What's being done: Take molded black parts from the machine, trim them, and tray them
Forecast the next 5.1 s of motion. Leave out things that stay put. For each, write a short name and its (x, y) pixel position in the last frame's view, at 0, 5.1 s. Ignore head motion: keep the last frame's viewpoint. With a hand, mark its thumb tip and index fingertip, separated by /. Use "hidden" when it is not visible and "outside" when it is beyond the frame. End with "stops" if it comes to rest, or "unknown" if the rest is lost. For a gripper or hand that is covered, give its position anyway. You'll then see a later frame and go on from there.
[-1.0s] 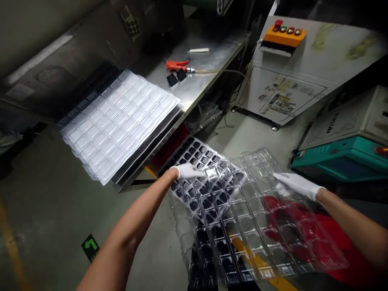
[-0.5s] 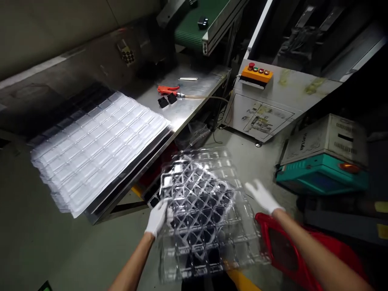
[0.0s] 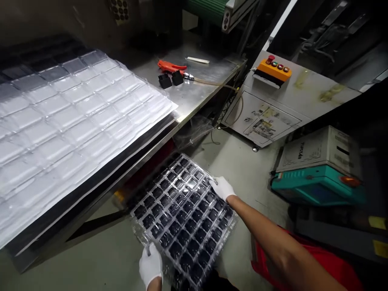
left hand: (150, 243)/(151, 245) outside
right hand: (210, 180)/(212, 181) outside

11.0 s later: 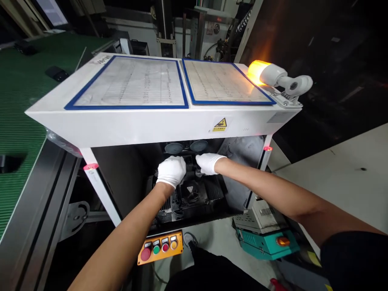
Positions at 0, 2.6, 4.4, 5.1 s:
right hand: (205, 172)/(200, 163) outside unknown

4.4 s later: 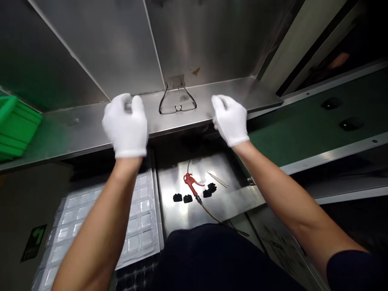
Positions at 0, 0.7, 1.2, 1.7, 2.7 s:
black molded part: (187, 198) (187, 195) (187, 193) (161, 221) (176, 221)

